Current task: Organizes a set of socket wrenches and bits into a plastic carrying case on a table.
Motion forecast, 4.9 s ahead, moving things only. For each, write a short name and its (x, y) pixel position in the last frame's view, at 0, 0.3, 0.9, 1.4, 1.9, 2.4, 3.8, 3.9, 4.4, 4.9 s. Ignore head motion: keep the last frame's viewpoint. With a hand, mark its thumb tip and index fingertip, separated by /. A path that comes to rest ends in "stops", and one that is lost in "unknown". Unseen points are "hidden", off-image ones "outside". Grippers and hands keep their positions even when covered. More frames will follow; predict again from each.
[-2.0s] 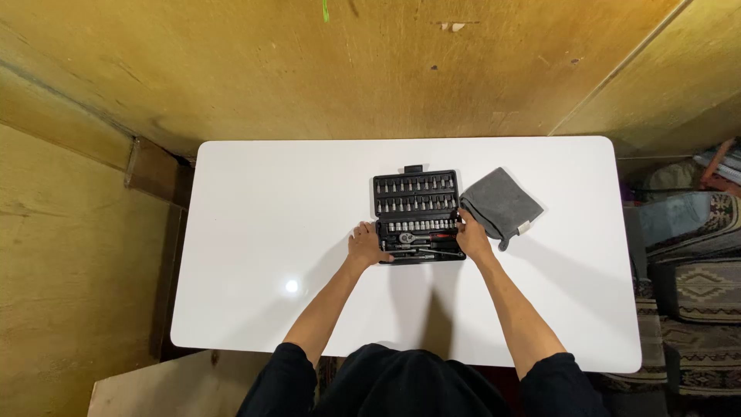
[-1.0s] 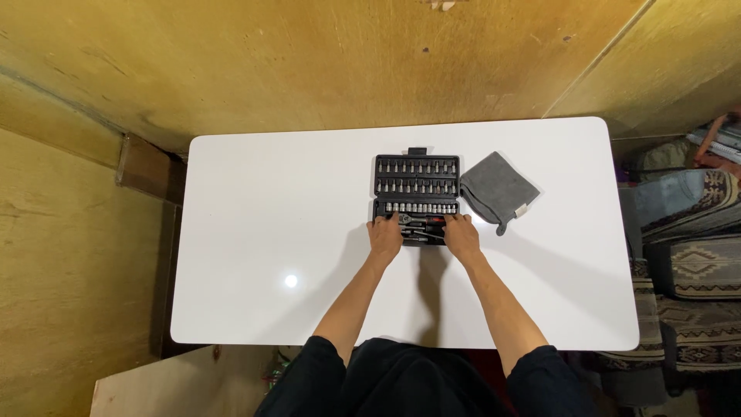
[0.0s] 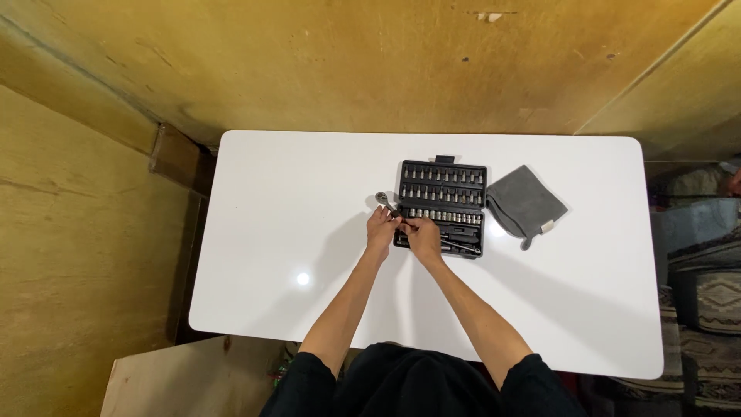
ratchet with red and black handle: (393, 211) (379, 209) (371, 198) (369, 197) (365, 203) (365, 203) (363, 199) stops
black-handled socket driver: hidden hidden hidden (430, 235) (440, 241) (433, 222) (381, 199) stops
left hand: (402, 216)/(380, 206) (384, 221)/(366, 203) (373, 219)/(368, 202) (363, 219)/(367, 207) (417, 243)/(424, 235) (412, 226)/(414, 222) (361, 218)/(363, 217) (361, 218)/(362, 217) (373, 224)/(380, 213) (412, 237)/(416, 239)
right hand: (405, 223)/(406, 220) (387, 224)/(389, 219) (394, 226)/(390, 217) (458, 232)/(454, 229) (465, 248)/(460, 238) (453, 225)/(449, 219) (381, 219)/(384, 208) (381, 220)/(383, 207) (452, 226)/(450, 219) (462, 253)/(458, 249)

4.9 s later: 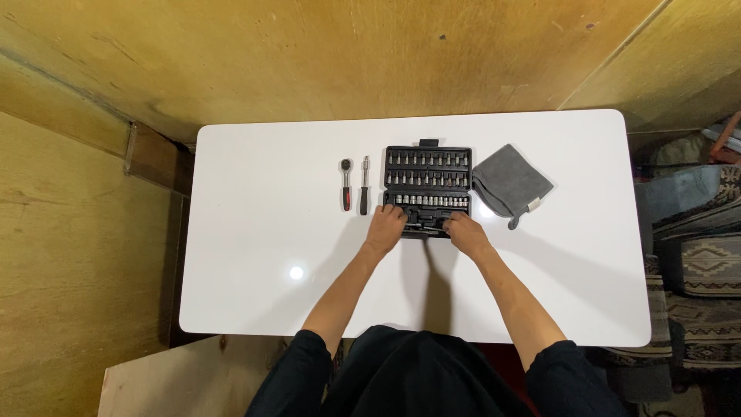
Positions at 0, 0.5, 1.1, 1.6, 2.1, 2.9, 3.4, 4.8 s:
sliding T-bar: (438, 231) (454, 214) (450, 205) (383, 193) (340, 183) (331, 179) stops
short steel extension bar: (413, 226) (413, 226) (402, 211) (350, 192) (324, 187) stops
left hand: (398, 219)/(402, 221) (403, 225)/(407, 218) (403, 214)/(403, 211) (352, 199)/(350, 192) (327, 193)/(326, 187) (322, 194)/(323, 187) (320, 195)/(321, 188) (400, 233)/(405, 232)
right hand: (449, 232)/(445, 228) (454, 217)/(453, 213) (442, 208)/(445, 207) (381, 195)/(384, 193) (343, 190)/(347, 186) (335, 188)/(337, 189) (334, 186)/(338, 187) (448, 235)/(445, 229)

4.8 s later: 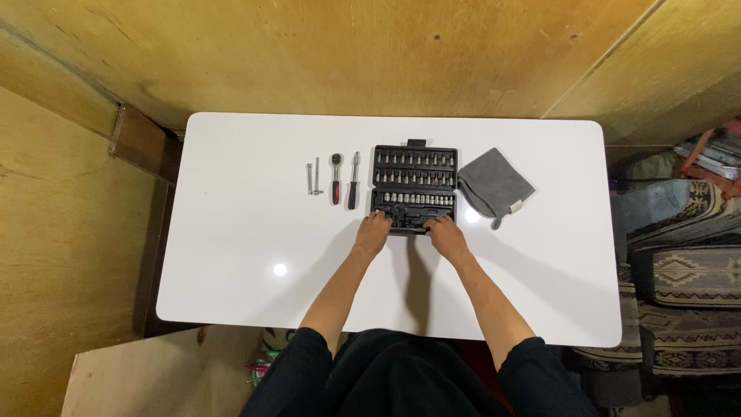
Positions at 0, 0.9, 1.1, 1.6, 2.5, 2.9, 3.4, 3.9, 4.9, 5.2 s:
long flexible extension bar: (406, 229) (378, 201) (356, 193) (301, 182) (300, 177) (299, 173) (296, 168) (297, 167) (300, 178) (300, 178)
left hand: (382, 228)/(387, 227) (371, 219)/(368, 217) (354, 214)/(352, 211) (300, 200)/(299, 199) (301, 194)/(299, 185) (304, 195)/(305, 179) (304, 191)/(310, 173) (309, 187)/(310, 173) (360, 206)/(363, 198) (379, 215)/(383, 208)
right hand: (428, 231)/(425, 225) (406, 214)/(407, 209) (376, 205)/(375, 200) (332, 202)/(333, 196) (319, 210)/(317, 201) (312, 209)/(324, 206) (311, 208)/(324, 204) (320, 203)/(322, 194) (426, 208)/(424, 202) (445, 218)/(445, 210)

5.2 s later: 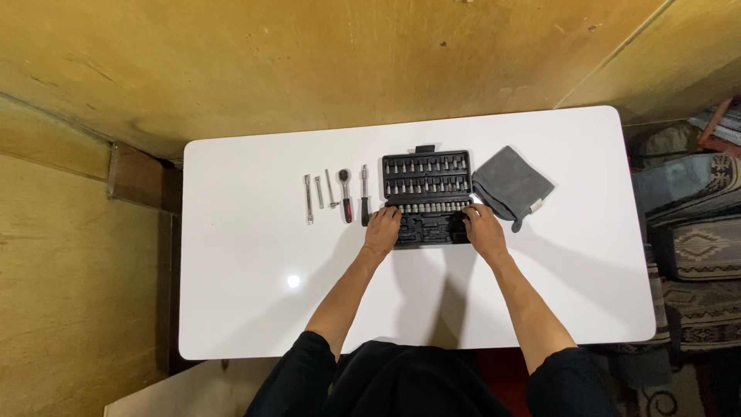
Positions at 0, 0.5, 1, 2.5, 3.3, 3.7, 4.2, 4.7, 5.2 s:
steel universal joint: (395, 226) (391, 222) (392, 223) (331, 200) (316, 192) (334, 193) (360, 195) (369, 200) (363, 196)
chrome socket: hidden hidden hidden hidden hidden hidden hidden (405, 205) (392, 189)
left hand: (396, 222)/(399, 214) (391, 231)/(388, 230) (392, 230)/(390, 223) (342, 205)/(332, 192) (323, 195)/(316, 186) (343, 199)/(336, 188) (367, 203)/(363, 190) (376, 209)/(372, 196) (367, 203)/(368, 192)
right hand: (465, 220)/(465, 211) (446, 228)/(444, 225) (445, 228)/(443, 224) (405, 208)/(408, 205) (409, 207)/(411, 210) (408, 209)/(407, 205) (412, 210)/(408, 205) (410, 212)/(407, 209) (388, 187)/(391, 188)

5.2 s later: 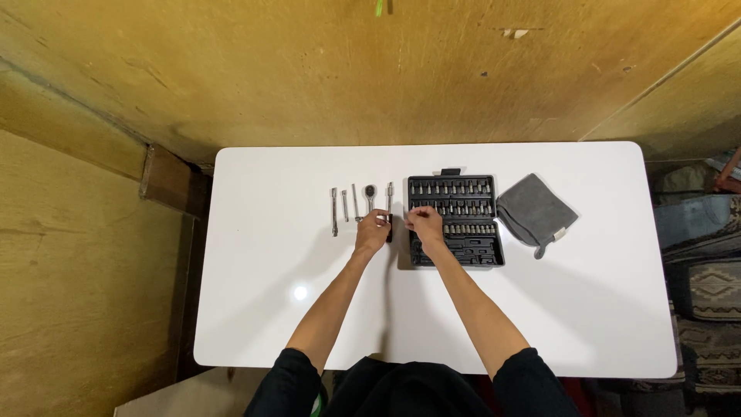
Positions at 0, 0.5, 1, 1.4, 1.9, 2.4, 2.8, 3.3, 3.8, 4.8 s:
steel universal joint: (383, 219) (359, 213) (337, 193) (336, 181) (332, 180) (341, 182) stops
chrome socket: (411, 213) (397, 195) (375, 188) (352, 179) stops
chrome socket: hidden hidden hidden hidden hidden hidden (426, 234) (402, 217) (345, 185) (353, 180)
chrome socket: hidden hidden hidden hidden hidden hidden (436, 234) (425, 217) (368, 181) (359, 178)
left hand: (387, 226)/(388, 215) (364, 213)/(362, 207) (343, 194)/(334, 186) (335, 185)/(329, 168) (338, 186)/(329, 168) (420, 235)/(420, 228) (426, 234)/(421, 231) (406, 218)/(404, 209) (349, 190)/(349, 183) (380, 199)/(382, 195)
right hand: (408, 212)/(411, 212) (389, 200)/(389, 185) (372, 189)/(367, 180) (355, 184)/(350, 167) (356, 184)/(354, 169) (447, 224)/(447, 217) (437, 233)/(437, 232) (429, 215)/(427, 215) (369, 187)/(364, 175) (401, 192)/(401, 183)

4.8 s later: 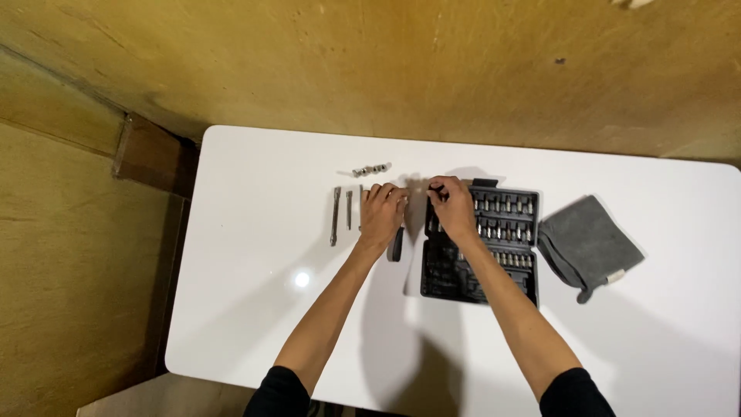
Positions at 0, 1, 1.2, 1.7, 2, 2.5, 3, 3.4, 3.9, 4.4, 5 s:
chrome socket: hidden (458, 256) (455, 248) (430, 237) (419, 229) (400, 192) (381, 164) (387, 168) (395, 173) stops
chrome socket: hidden (471, 255) (471, 252) (458, 251) (438, 229) (418, 186) (394, 162) (399, 168) stops
small chrome socket: hidden hidden hidden hidden hidden hidden hidden hidden (477, 256) (474, 257) (462, 249)
left hand: (404, 199)/(407, 195) (457, 256)/(450, 253) (453, 252)/(448, 245) (433, 242)/(431, 228) (422, 234)/(415, 219) (400, 196)/(399, 187) (376, 169)/(377, 163) (394, 184)/(393, 169) (475, 263)/(469, 254) (474, 262)/(468, 253) (461, 255)/(456, 239)
right hand: (430, 192)/(431, 181) (471, 258)/(471, 254) (473, 254)/(469, 251) (454, 260)/(452, 247) (437, 235)/(436, 220) (417, 189)/(414, 176) (401, 168)/(391, 148) (425, 178)/(423, 158) (497, 267)/(497, 258) (486, 262)/(488, 257) (484, 257)/(481, 255)

